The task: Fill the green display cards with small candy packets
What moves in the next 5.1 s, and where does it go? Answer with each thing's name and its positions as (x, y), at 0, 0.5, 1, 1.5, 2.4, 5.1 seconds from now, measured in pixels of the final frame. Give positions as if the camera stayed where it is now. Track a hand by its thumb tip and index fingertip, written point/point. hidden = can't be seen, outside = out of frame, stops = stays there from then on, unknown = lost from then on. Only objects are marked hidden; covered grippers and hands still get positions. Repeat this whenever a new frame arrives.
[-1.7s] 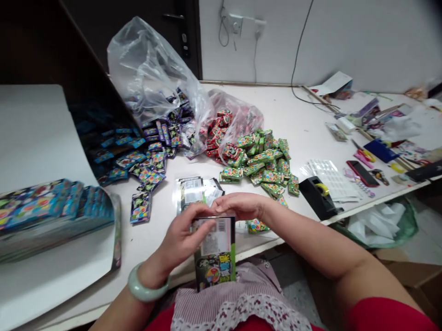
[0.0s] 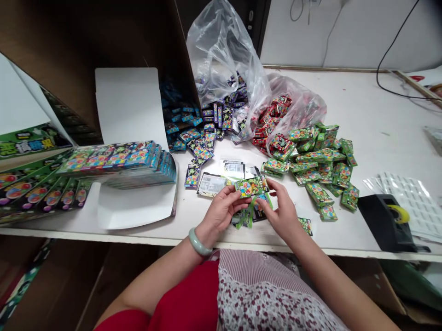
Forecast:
green and black display card sleeve: (245, 189) (240, 196) (238, 192) (240, 193) (243, 203) hidden
green candy packet: (257, 186) (261, 206) (267, 203) (273, 197) (271, 204) hidden
left hand: (243, 192)/(241, 188) (234, 189)/(235, 185) (238, 210)/(239, 177) (231, 211)/(238, 177) (233, 222)/(240, 185) unknown
right hand: (262, 200)/(267, 179) (260, 212)/(258, 196) (267, 218)/(264, 190) (275, 214)/(268, 183) (273, 217)/(263, 190) (327, 168)/(327, 162)

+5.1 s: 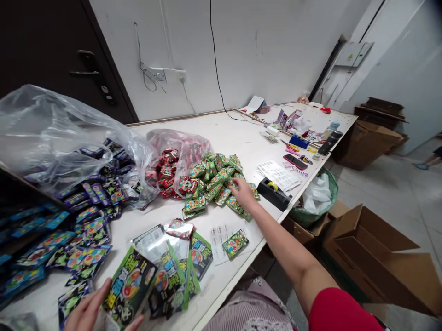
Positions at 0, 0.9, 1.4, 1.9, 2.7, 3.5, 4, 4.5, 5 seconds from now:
green and black display card sleeve: hidden hidden hidden (150, 281) (141, 292) (155, 292) (161, 282) (153, 274) outside
green candy packet: (233, 186) hidden hidden (278, 166) hidden hidden hidden hidden hidden
red candy packet: (179, 228) (179, 228) (179, 228) (179, 228) (181, 233) (186, 257) (178, 259) (127, 283) (57, 317)

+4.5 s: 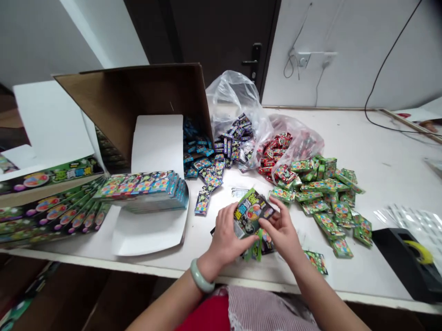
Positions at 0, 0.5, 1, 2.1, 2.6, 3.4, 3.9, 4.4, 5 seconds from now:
green and black display card sleeve: (250, 213) (211, 212) (211, 214) (194, 226) (238, 218) (209, 216) (200, 218) (231, 217) (243, 221)
red candy packet: (240, 206) (211, 195) (211, 199) (196, 213) hidden hidden hidden hidden hidden
purple candy packet: hidden hidden hidden (240, 176) (267, 212) hidden hidden hidden hidden
blue candy packet: hidden hidden hidden hidden hidden hidden (215, 157) (268, 189) (263, 211)
left hand: (252, 234)/(238, 202) (196, 206)/(222, 197) (193, 208)/(223, 202) (185, 231)/(202, 212) (236, 239)/(235, 204) (212, 246)/(207, 205) (201, 243)/(197, 206) (231, 235)/(224, 203) (239, 242)/(236, 207)
right hand: (262, 218)/(270, 197) (270, 217)/(267, 211) (253, 225)/(250, 223) (243, 175)/(245, 167) (273, 212)/(270, 195) (210, 170)/(209, 171) (213, 164)/(212, 162) (271, 197)/(276, 188) (274, 219)/(268, 199)

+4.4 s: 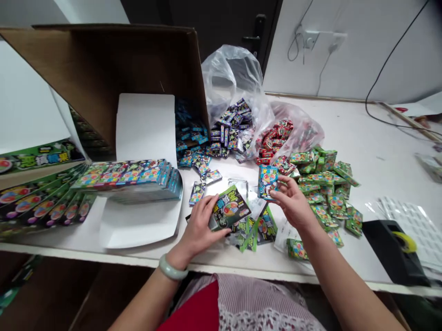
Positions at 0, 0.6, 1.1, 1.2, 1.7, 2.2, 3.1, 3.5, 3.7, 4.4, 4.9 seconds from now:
green and black display card sleeve: (229, 210) (241, 214) (237, 211) (237, 211) (252, 245) (253, 252) (252, 255) (253, 254) (253, 251) (257, 248) (254, 250)
blue candy packet: (268, 182) (262, 205) (259, 208) (259, 208) (256, 212) (254, 220) (255, 228) (254, 225) (253, 222) hidden hidden
left hand: (227, 227)/(221, 195) (236, 235)/(234, 200) (236, 231)/(230, 198) (238, 231)/(229, 198) (245, 233)/(243, 206) (246, 220)/(246, 219) (246, 233)/(248, 230) (245, 230)/(248, 228) (243, 226)/(247, 224) (248, 223)/(250, 220) (250, 222)/(251, 225)
right hand: (272, 191)/(277, 180) (273, 213)/(267, 192) (253, 215)/(251, 201) (254, 214)/(250, 200) (270, 219)/(269, 214) (266, 222)/(268, 223) (266, 233)/(265, 235) (266, 230)/(264, 229) (272, 228)/(267, 219) (311, 227)/(313, 231) (255, 218)/(261, 222)

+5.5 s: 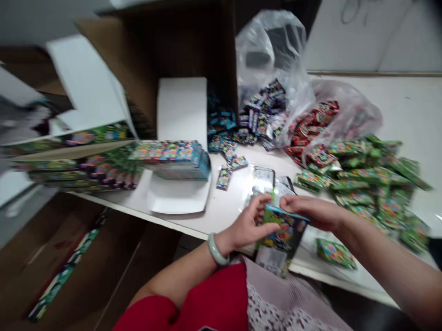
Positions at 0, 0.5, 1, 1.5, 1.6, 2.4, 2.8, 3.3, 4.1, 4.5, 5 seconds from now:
green and black display card sleeve: (280, 239) (155, 137) (167, 149) (162, 160) (162, 166) hidden hidden hidden hidden hidden hidden
stack of filled candy sleeves: (171, 158) (171, 158) (171, 163) (164, 167) (163, 169) (171, 184) (171, 186) (179, 185) (175, 189) stops
left hand: (282, 230)/(277, 206) (148, 151)/(155, 136) (142, 143)/(140, 130) (128, 162)/(139, 158) (129, 172)/(136, 163) (141, 198)/(145, 189) (159, 186)/(162, 179) (172, 183)/(168, 181) (169, 185)/(166, 186) stops
right hand: (284, 211)/(288, 213) (266, 206)/(265, 207) (186, 143)/(200, 138) (175, 167)/(195, 144) (177, 176)/(192, 147) (190, 207)/(188, 184) (190, 200)/(188, 185) (175, 171)/(180, 157) (168, 178)/(176, 162) (163, 177)/(179, 165) (162, 175)/(178, 165)

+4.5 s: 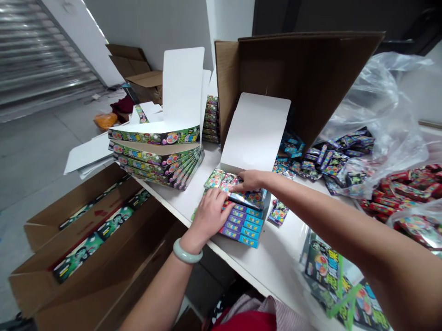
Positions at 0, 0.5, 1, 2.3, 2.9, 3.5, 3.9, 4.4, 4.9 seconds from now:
stack of filled candy sleeves: (235, 207) (236, 206) (237, 205) (238, 204) (251, 207) stops
green and black display card sleeve: (320, 264) (320, 264) (320, 264) (320, 264) (320, 264) (347, 260) (402, 297) (389, 284) (403, 283)
left hand: (232, 203)/(229, 202) (232, 203)/(229, 201) (232, 202)/(229, 201) (218, 197)/(218, 184) (227, 196)/(224, 186) (325, 273)/(320, 236) (358, 256)/(363, 251) (343, 249)/(349, 241) (363, 272)/(351, 260)

